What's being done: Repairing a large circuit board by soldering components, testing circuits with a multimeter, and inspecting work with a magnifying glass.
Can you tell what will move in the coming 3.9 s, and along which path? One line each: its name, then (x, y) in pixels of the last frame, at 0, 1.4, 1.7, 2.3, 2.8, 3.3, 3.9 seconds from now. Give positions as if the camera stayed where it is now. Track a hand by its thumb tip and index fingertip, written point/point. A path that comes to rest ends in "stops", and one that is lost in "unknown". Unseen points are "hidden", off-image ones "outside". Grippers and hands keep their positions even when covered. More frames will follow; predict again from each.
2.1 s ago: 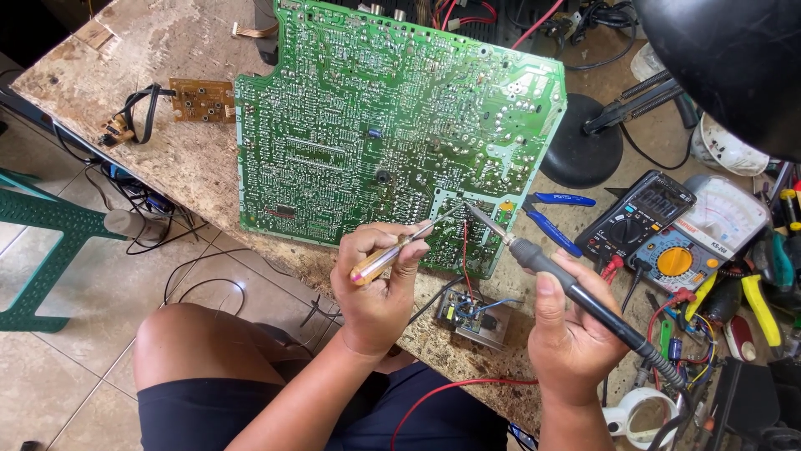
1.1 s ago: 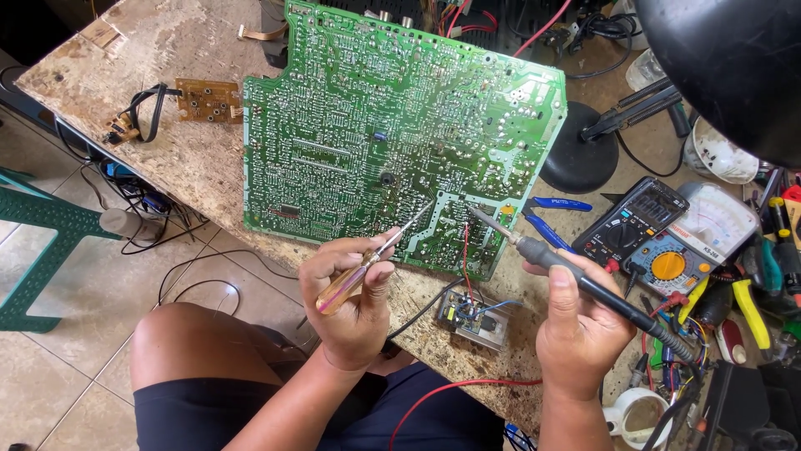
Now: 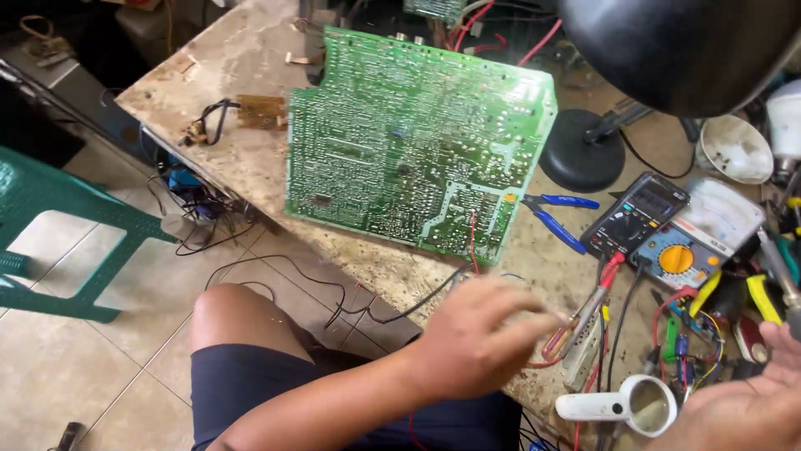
soldering iron: (789, 294) outside outside outside outside (577, 268) (556, 265)
black and yellow desoldering pump: hidden hidden hidden outside (571, 287) (300, 269) (272, 245)
left hand: (542, 327)/(560, 321) (730, 326)/(726, 308) outside outside (557, 334)/(551, 339) (319, 288)/(332, 270) (282, 260)/(316, 247)
right hand: outside/(796, 328) outside outside outside outside (580, 267)/(570, 255) (558, 268)/(547, 257)

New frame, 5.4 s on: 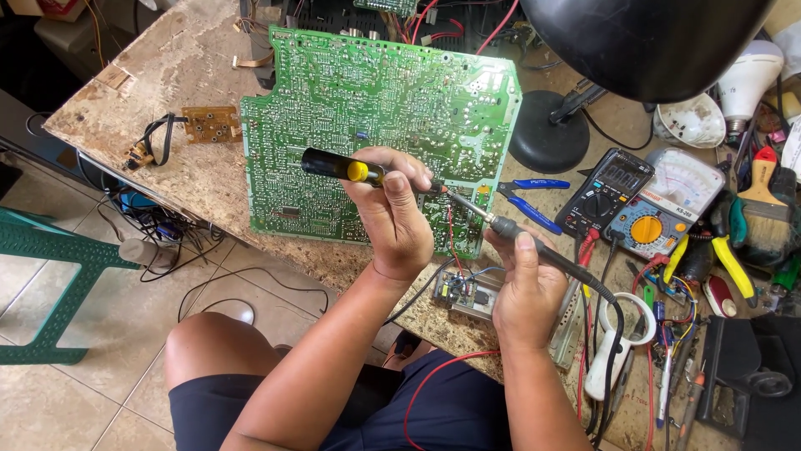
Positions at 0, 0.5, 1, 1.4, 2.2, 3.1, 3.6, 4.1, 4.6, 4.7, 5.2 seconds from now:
soldering iron: (521, 237) (530, 238) (518, 237) (519, 239) (524, 237) outside (784, 406) stops
black and yellow desoldering pump: (365, 173) (345, 182) (325, 199) (335, 179) (351, 177) (209, 249) (162, 273) (285, 302) (422, 313) (397, 289) (386, 268)
white magnifying glass: (617, 340) (617, 340) (617, 340) (617, 340) (617, 340) (617, 340) (617, 340) (617, 342) (458, 304) (432, 272) (416, 240)
left hand: (392, 174)/(395, 164) (359, 188)/(385, 191) (313, 189)/(357, 199) (357, 178)/(351, 158) (360, 171)/(364, 161) unknown
right hand: (521, 239)/(515, 224) (536, 241)/(527, 227) (523, 239)/(517, 225) (521, 239)/(516, 225) (531, 241)/(525, 225) outside (699, 382)/(727, 381) (595, 339)/(629, 328) (450, 354)/(481, 336) (458, 350)/(479, 309) (520, 220)/(544, 210)

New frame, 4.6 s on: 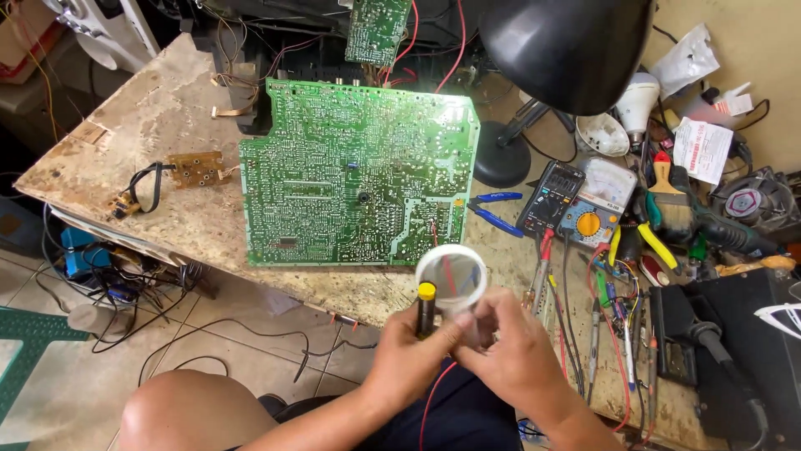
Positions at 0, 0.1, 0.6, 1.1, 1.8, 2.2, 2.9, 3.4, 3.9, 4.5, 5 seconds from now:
black and yellow desoldering pump: (425, 313) (400, 296) (387, 279) (401, 273) (400, 276) (391, 274) (392, 275) (393, 274) (395, 272) (393, 272) (376, 276)
white magnifying glass: (453, 303) (426, 278) (408, 252) (428, 254) (443, 256) (434, 253) (434, 254) (435, 255) (436, 252) (435, 253) (421, 258)
blue-handled flush cutters: (492, 207) (492, 207) (492, 207) (541, 172) (477, 220) (471, 220) (468, 219) (469, 220) (465, 222) (468, 217) (490, 239)
left hand: (463, 317)/(464, 320) (430, 294)/(433, 283) (414, 294)/(413, 270) (423, 282)/(430, 263) (427, 285)/(427, 275) (418, 281)/(411, 284) (418, 283)/(413, 283) (420, 282)/(415, 280) (420, 279)/(414, 281) (419, 280)/(414, 280) (402, 283)/(398, 288)
right hand: (454, 348)/(479, 324) (462, 340)/(474, 300) (488, 228)/(506, 218) (553, 191)/(547, 193) (464, 233)/(484, 228) (462, 231)/(481, 228) (457, 231)/(476, 231) (456, 229)/(474, 234) (458, 231)/(473, 236) (464, 237)/(485, 232) (489, 266)/(508, 262)

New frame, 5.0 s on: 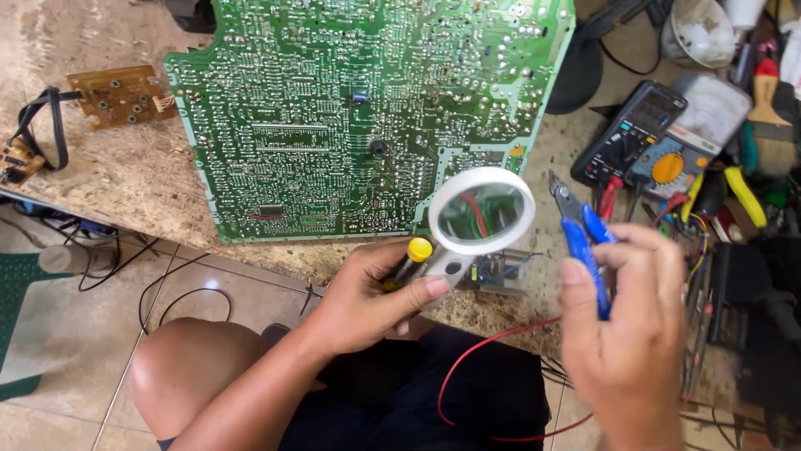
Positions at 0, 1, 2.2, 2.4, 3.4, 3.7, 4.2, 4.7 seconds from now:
black and yellow desoldering pump: (404, 268) (385, 288) (391, 244) (389, 244) (313, 285) (109, 339) (336, 356) (392, 275)
white magnifying glass: (464, 238) (472, 266) (470, 226) (470, 226) (359, 256) (117, 261) (399, 335) (472, 253)
blue-handled flush cutters: (581, 233) (471, 256) (481, 230) (481, 227) (416, 365) (397, 392) (469, 240) (487, 233)
left hand: (443, 283)/(435, 283) (437, 320)/(403, 318) (438, 263)/(416, 272) (438, 263)/(415, 272) (393, 329)/(363, 307) (228, 315)/(194, 269) (407, 388)/(382, 366) (456, 297)/(447, 262)
right hand: (572, 268)/(597, 259) (472, 252)/(423, 228) (487, 213)/(443, 201) (487, 210)/(440, 204) (433, 391)/(380, 380) (415, 423)/(354, 397) (481, 227)/(434, 227) (495, 202)/(449, 205)

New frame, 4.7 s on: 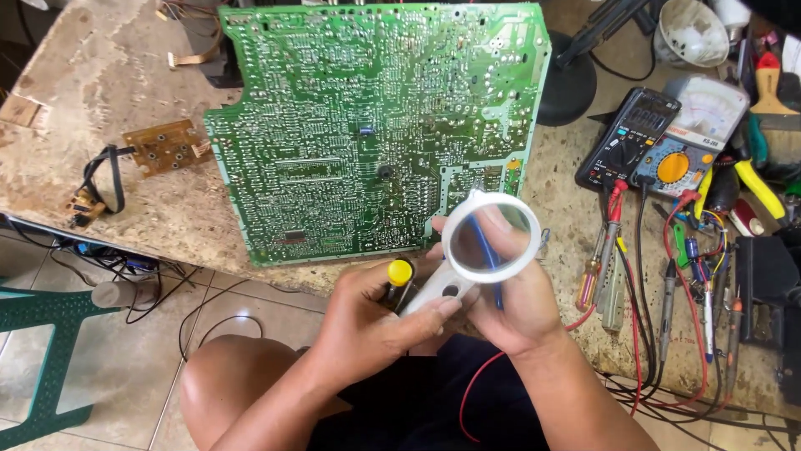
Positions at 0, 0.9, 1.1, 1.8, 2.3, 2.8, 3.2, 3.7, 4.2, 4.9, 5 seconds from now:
black and yellow desoldering pump: (396, 288) (394, 278) (396, 286) (396, 281) (394, 282) (409, 272) (400, 274) (400, 269) stops
white magnifying glass: (468, 263) (468, 251) (471, 260) (472, 262) (471, 261) (481, 254) (473, 252) stops
blue-handled flush cutters: (484, 244) (475, 233) (474, 238) (476, 249) (567, 304) (572, 203) (547, 177) (540, 169) stops
left hand: (455, 305)/(447, 273) (455, 293)/(448, 255) (457, 300)/(447, 277) (460, 302)/(458, 270) (458, 304)/(456, 281) (465, 292)/(465, 265) (457, 290)/(456, 257) (457, 286)/(458, 259) stops
right hand: (488, 214)/(447, 220) (473, 211)/(448, 218) (478, 206)/(441, 224) (483, 207)/(460, 233) (541, 360)/(533, 308) (552, 223)/(560, 171) (517, 196)/(518, 160) (512, 190)/(510, 159) stops

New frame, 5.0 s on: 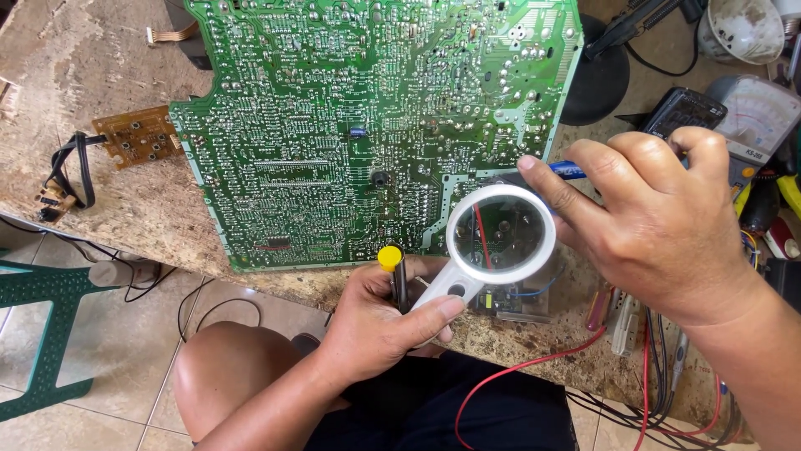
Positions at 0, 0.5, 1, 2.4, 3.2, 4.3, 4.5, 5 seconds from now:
black and yellow desoldering pump: (398, 279) (401, 283) (403, 284) (400, 286) (389, 292) (400, 289) stops
blue-handled flush cutters: (562, 175) (557, 184) (563, 191) (561, 194) (609, 316) (610, 337) stops
left hand: (457, 304)/(462, 272) (459, 307)/(462, 277) (461, 308)/(465, 274) (458, 310)/(463, 276) (452, 312)/(453, 272) (463, 318)/(463, 272) stops
right hand: (528, 203)/(528, 167) (542, 187)/(523, 169) (528, 216)/(534, 170) (528, 213)/(529, 171) (580, 320)/(618, 289) (591, 339)/(629, 322) stops

